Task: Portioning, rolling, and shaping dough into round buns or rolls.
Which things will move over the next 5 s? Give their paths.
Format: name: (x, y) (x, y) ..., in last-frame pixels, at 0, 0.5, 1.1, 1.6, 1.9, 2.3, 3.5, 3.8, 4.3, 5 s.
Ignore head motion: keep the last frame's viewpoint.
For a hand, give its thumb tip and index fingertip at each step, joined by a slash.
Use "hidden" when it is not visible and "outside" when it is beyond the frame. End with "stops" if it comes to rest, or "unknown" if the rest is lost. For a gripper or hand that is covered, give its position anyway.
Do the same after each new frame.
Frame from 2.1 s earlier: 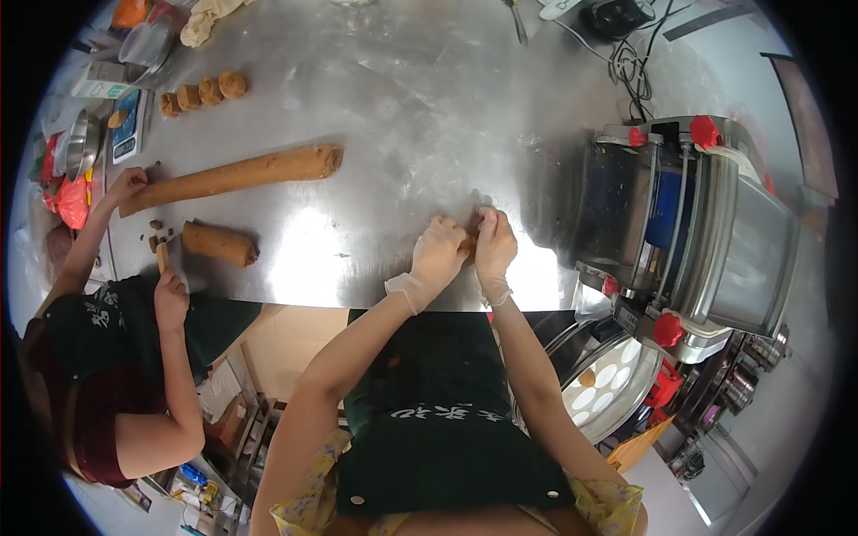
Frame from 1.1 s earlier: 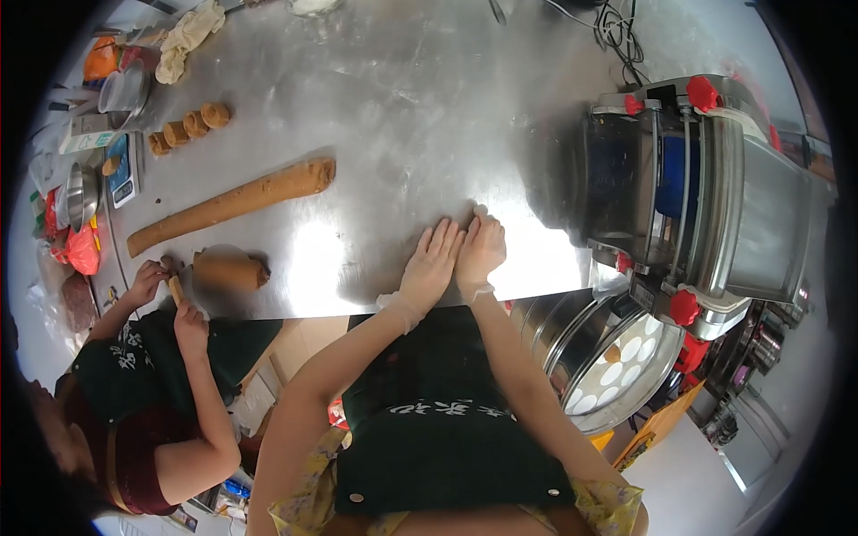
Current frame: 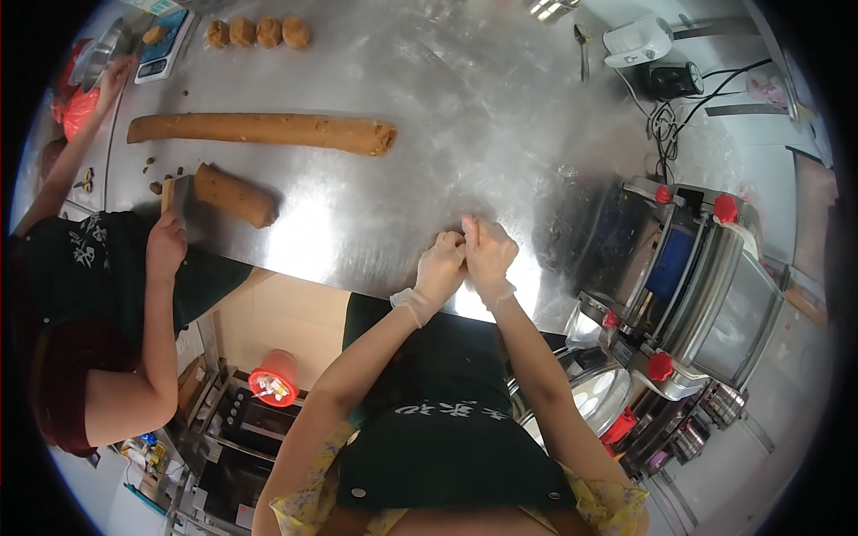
brown dough piece: (463, 245) (479, 253) (488, 256) (492, 272) (485, 275) (483, 248) (468, 288) (474, 284) (486, 275) (506, 300)
left hand: (469, 271)/(470, 252) (480, 273)/(485, 257) (484, 267)/(487, 249) (478, 288)/(495, 269) (478, 285)/(490, 264) (478, 258)/(492, 232) (457, 301)/(482, 281) (471, 307)/(504, 277) (506, 280)/(502, 256) (519, 323)/(539, 259)
right hand: (466, 216)/(476, 235) (493, 214)/(494, 229) (511, 227)/(506, 242) (510, 254)/(504, 263) (517, 252)/(509, 258) (512, 223)/(508, 234) (490, 272)/(484, 282) (505, 291)/(503, 289) (514, 285)/(504, 259) (536, 278)/(489, 258)

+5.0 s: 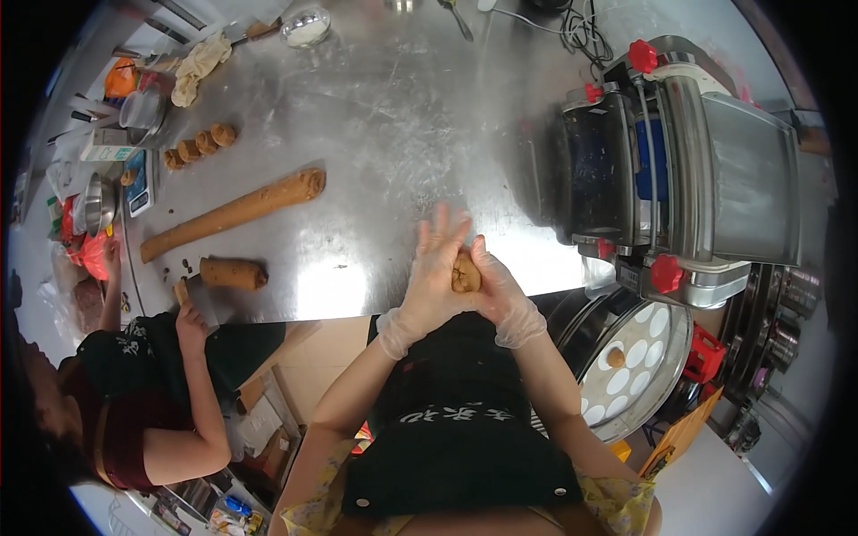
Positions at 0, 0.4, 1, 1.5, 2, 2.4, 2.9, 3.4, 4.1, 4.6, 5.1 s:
brown dough piece: (464, 272) (470, 268) (466, 266) (468, 261) (476, 261) (475, 259) (444, 278) (427, 288) (430, 257) (422, 254) hidden
left hand: (488, 289)/(473, 219) (486, 283)/(473, 216) (491, 299)/(478, 218) (492, 274)/(487, 221) (477, 250)/(473, 212) (480, 252)/(472, 212) (446, 261)/(443, 228) (426, 282)/(427, 251) (412, 290)/(415, 236) (402, 273)/(416, 220) (426, 277)/(431, 222)
right hand: (483, 238)/(437, 240) (484, 236)/(445, 233) (480, 233)/(434, 233) (475, 229)/(434, 225) (498, 226)/(455, 219) (480, 225)/(442, 223) (465, 249)/(432, 235) (444, 269)/(443, 254) (451, 280)/(468, 250) (435, 272)/(448, 231) (437, 264)/(455, 222)

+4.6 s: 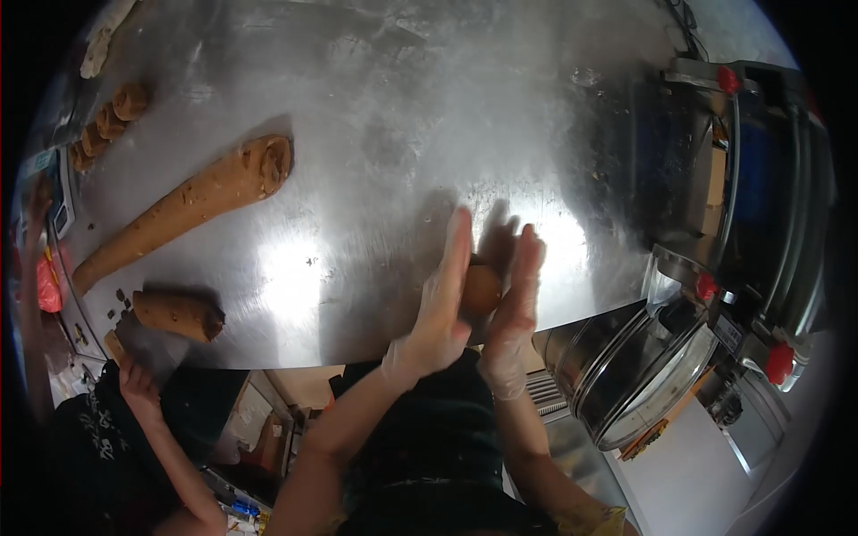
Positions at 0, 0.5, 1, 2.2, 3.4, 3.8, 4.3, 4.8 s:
brown dough piece: (480, 288) hidden hidden (484, 279) hidden (487, 309) (478, 306) (547, 337)
left hand: (462, 342)/(457, 216) (499, 343)/(483, 220) (524, 259)/(484, 157) (485, 295)/(458, 192) (493, 340)/(492, 244) (493, 345)/(486, 252) (477, 305)/(467, 209) (485, 338)/(494, 236)
right hand: (513, 333)/(511, 236) (515, 319)/(519, 220) (517, 264)/(529, 156) (527, 296)/(518, 215) (518, 311)/(513, 217) (523, 312)/(521, 216) (503, 330)/(509, 247) (515, 294)/(518, 223)

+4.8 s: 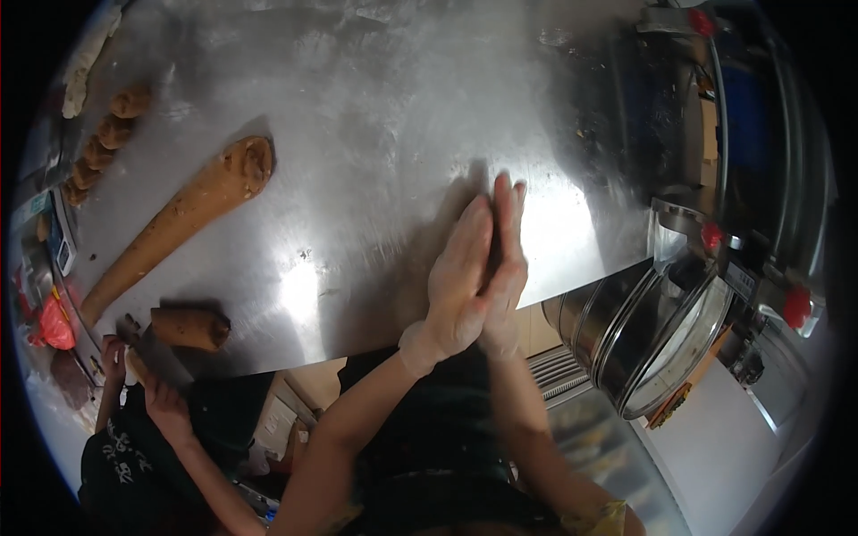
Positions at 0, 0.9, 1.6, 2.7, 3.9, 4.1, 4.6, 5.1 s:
brown dough piece: (549, 301) (640, 330) (681, 255) hidden hidden hidden hidden hidden
brown dough piece: (131, 103) (131, 103) (131, 103) (142, 105) (393, 203) (449, 230) (459, 229) (483, 223)
left hand: (482, 308)/(479, 206) (391, 223)/(384, 190) (391, 221)/(384, 194) (178, 106)/(140, 98) (404, 244)/(372, 213) (413, 225)/(402, 201) (471, 237)/(469, 226) (467, 218)/(476, 196)
right hand: (507, 259)/(502, 190) (618, 336)/(662, 317) (678, 257)/(697, 256) (524, 134)/(530, 102) (426, 173)/(426, 155) (427, 157)/(437, 155) (450, 167)/(457, 165) (495, 164)/(485, 175)

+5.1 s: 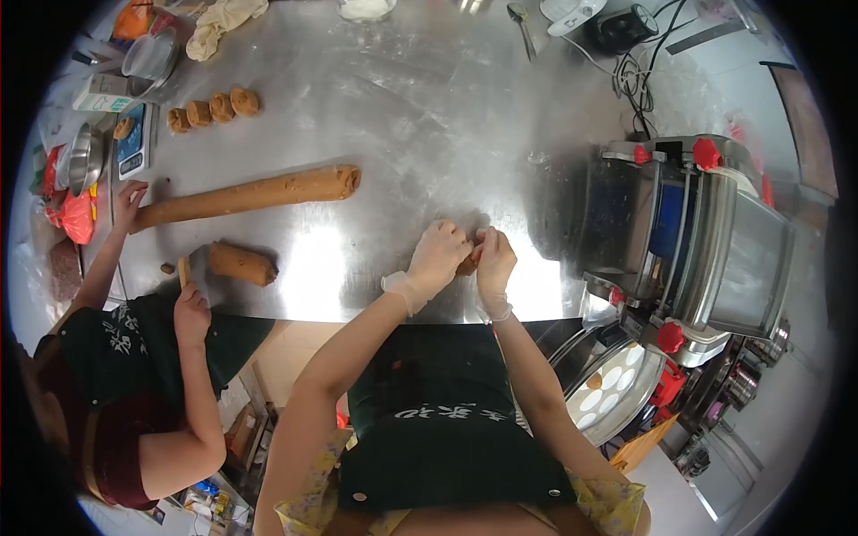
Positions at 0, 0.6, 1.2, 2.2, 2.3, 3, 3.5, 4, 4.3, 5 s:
brown dough piece: (468, 260) (458, 254) (449, 253) (468, 251) (465, 249) (484, 254) (482, 261) (469, 263) (462, 264) (452, 263)
left hand: (458, 258)/(469, 246) (466, 282)/(464, 261) (462, 266)/(456, 251) (468, 266)/(466, 262) (468, 261)/(466, 255) (472, 266)/(479, 248) (466, 269)/(475, 260) (449, 279)/(464, 254) (464, 293)/(467, 269) (466, 274)/(460, 257)
right hand: (486, 229)/(478, 235) (489, 242)/(487, 240) (446, 199)/(460, 217) (480, 218)/(482, 229) (484, 214)/(487, 223) (493, 224)/(490, 227) (496, 240)/(491, 245) (478, 237)/(480, 230) (491, 249)/(487, 246) (448, 216)/(462, 232)

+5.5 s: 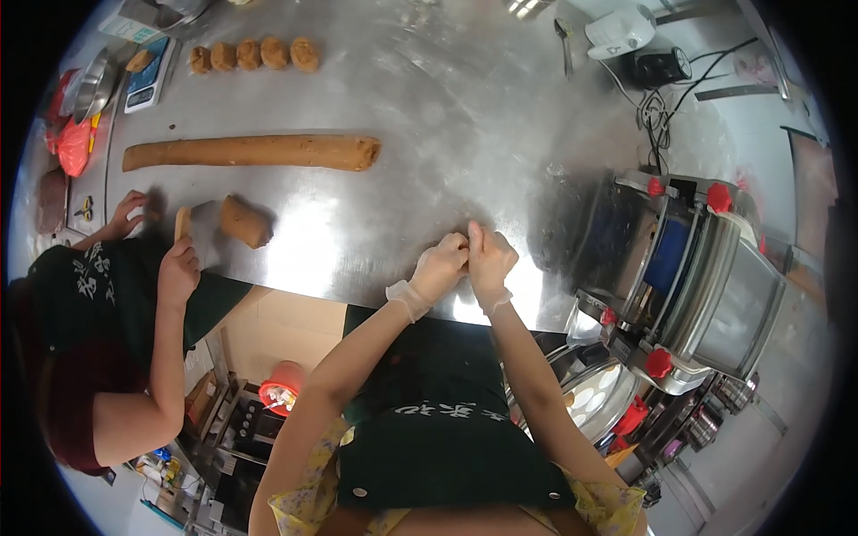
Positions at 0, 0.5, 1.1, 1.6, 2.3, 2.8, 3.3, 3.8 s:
brown dough piece: (472, 257) (483, 258) (481, 265) (483, 279) (473, 249) (467, 271) (464, 274) hidden
left hand: (470, 270)/(470, 256) (479, 274)/(482, 263) (475, 274)/(483, 256) (472, 296)/(491, 275) (464, 262)/(482, 233) (454, 285)/(477, 263) (459, 292)/(477, 267) (463, 296)/(484, 272)
right hand: (472, 221)/(477, 236) (508, 227)/(501, 239) (507, 242)/(500, 252) (505, 263)/(498, 270) (500, 225)/(496, 240) (493, 247)/(490, 256) (493, 261)/(486, 268) (505, 293)/(502, 288)

